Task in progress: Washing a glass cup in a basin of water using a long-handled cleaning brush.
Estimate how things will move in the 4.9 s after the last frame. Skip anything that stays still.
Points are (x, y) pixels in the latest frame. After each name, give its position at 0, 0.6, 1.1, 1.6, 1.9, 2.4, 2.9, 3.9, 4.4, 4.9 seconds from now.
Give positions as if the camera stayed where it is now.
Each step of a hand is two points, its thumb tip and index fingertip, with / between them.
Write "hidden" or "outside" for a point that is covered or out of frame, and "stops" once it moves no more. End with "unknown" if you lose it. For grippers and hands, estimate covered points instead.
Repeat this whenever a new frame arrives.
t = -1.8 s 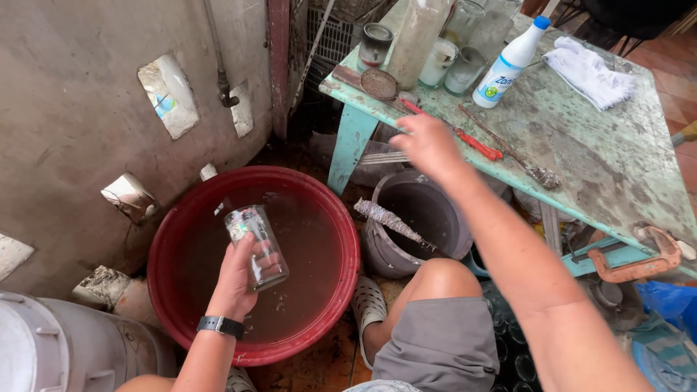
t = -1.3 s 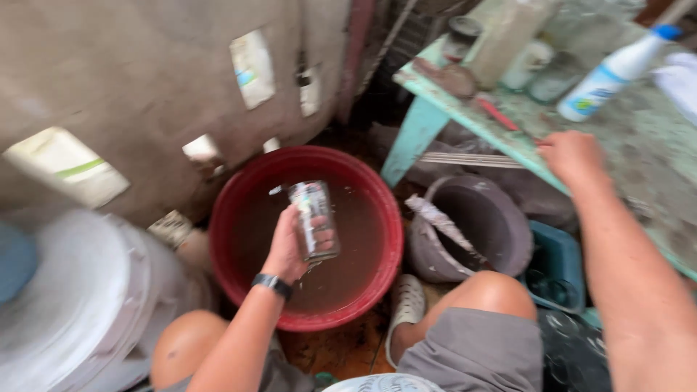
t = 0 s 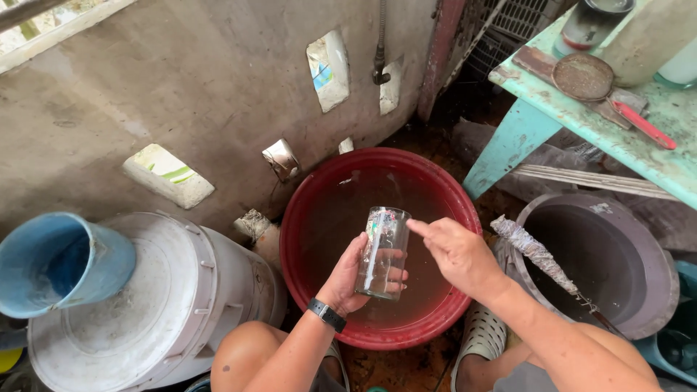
left hand: (364, 235)/(399, 252) (367, 236)/(407, 258) (371, 241)/(395, 250) (370, 238)/(404, 259) (370, 236)/(399, 256) (373, 240)/(397, 256) (376, 239)/(393, 239) (376, 238)/(384, 229) (381, 241)/(387, 231) (381, 241)/(388, 230)
right hand: (428, 240)/(407, 228) (434, 246)/(417, 234) (426, 259)/(404, 254) (431, 259)/(413, 242) (423, 273)/(404, 266) (432, 250)/(415, 233) (432, 258)/(412, 241) stops

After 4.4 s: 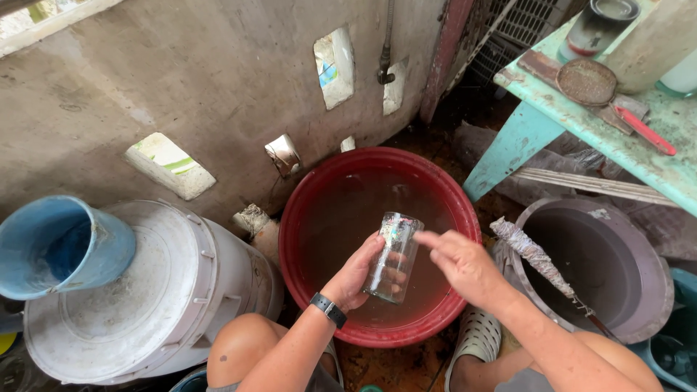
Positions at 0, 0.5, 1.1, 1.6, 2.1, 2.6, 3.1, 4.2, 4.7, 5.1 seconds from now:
orange-red utility knife: hidden hidden (428, 232) (425, 235) (426, 240) (427, 236) (428, 232) hidden (416, 255) (429, 234)
right hand: (434, 255)/(415, 241) (434, 257)/(416, 242) (442, 248)/(426, 235) (439, 252)/(422, 234) (441, 254)/(423, 239) (439, 255)/(420, 242) (441, 247)/(429, 241) (433, 263)/(416, 260) (432, 266)/(414, 258) (443, 250)/(426, 237)

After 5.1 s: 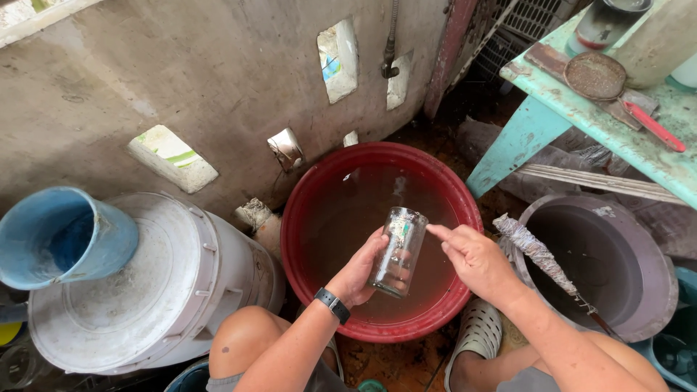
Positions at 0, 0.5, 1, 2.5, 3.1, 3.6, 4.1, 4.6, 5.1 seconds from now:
orange-red utility knife: (431, 231) (428, 237) (424, 243) (438, 243) (440, 239) (438, 243) (436, 248) (419, 268) (428, 240)
right hand: (445, 246)/(428, 233) (439, 255)/(425, 250) (442, 257)/(425, 243) (452, 251)/(430, 235) (458, 246)/(435, 232) (456, 248)/(431, 234) (453, 256)/(429, 241) (438, 277)/(414, 268) (442, 252)/(422, 240)

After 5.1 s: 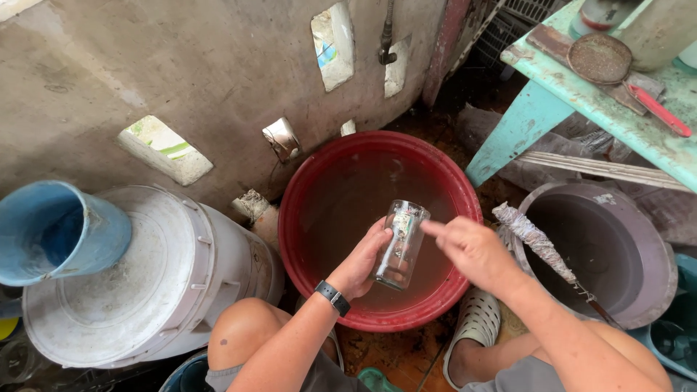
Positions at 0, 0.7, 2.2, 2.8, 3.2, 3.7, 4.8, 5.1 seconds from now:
orange-red utility knife: (427, 231) (419, 248) (426, 225) (431, 221) (435, 218) hidden hidden (428, 223)
right hand: (441, 243)/(421, 231) (438, 258)/(414, 247) (439, 236)/(422, 226) (433, 245)/(424, 248) (446, 233)/(432, 221) (422, 268)/(412, 275) (439, 243)/(422, 230) (442, 240)/(424, 228)

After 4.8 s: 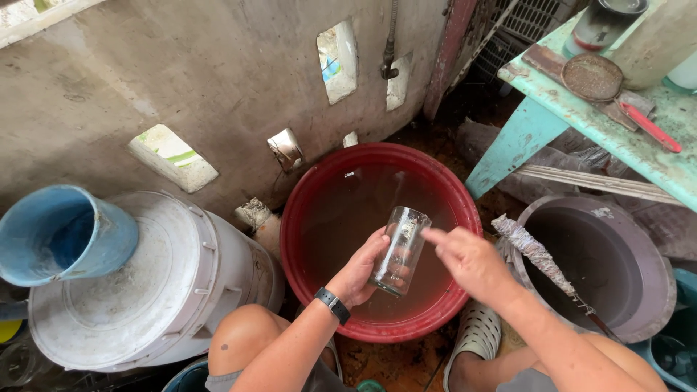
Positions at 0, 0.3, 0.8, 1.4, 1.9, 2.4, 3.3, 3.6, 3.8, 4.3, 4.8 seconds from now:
right hand: (439, 253)/(421, 239) (441, 249)/(424, 238) (436, 254)/(424, 254) (422, 272)/(403, 272) (443, 244)/(427, 230) (429, 266)/(408, 255) (432, 254)/(412, 245) (437, 253)/(418, 240) (446, 237)/(432, 224) (424, 275)/(402, 271) (442, 242)/(427, 228)

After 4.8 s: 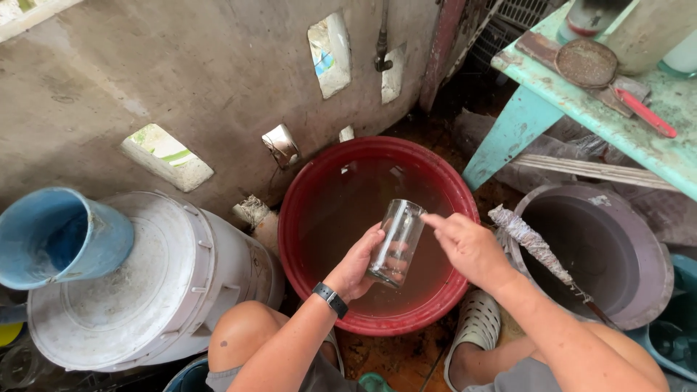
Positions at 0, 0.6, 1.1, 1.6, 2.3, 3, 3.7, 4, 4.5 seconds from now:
right hand: (438, 234)/(423, 220) (433, 241)/(415, 229) (430, 247)/(413, 238) (434, 236)/(420, 224) (437, 239)/(420, 226) (436, 242)/(418, 228) (440, 235)/(425, 221) (439, 240)/(421, 227) (438, 249)/(418, 235)

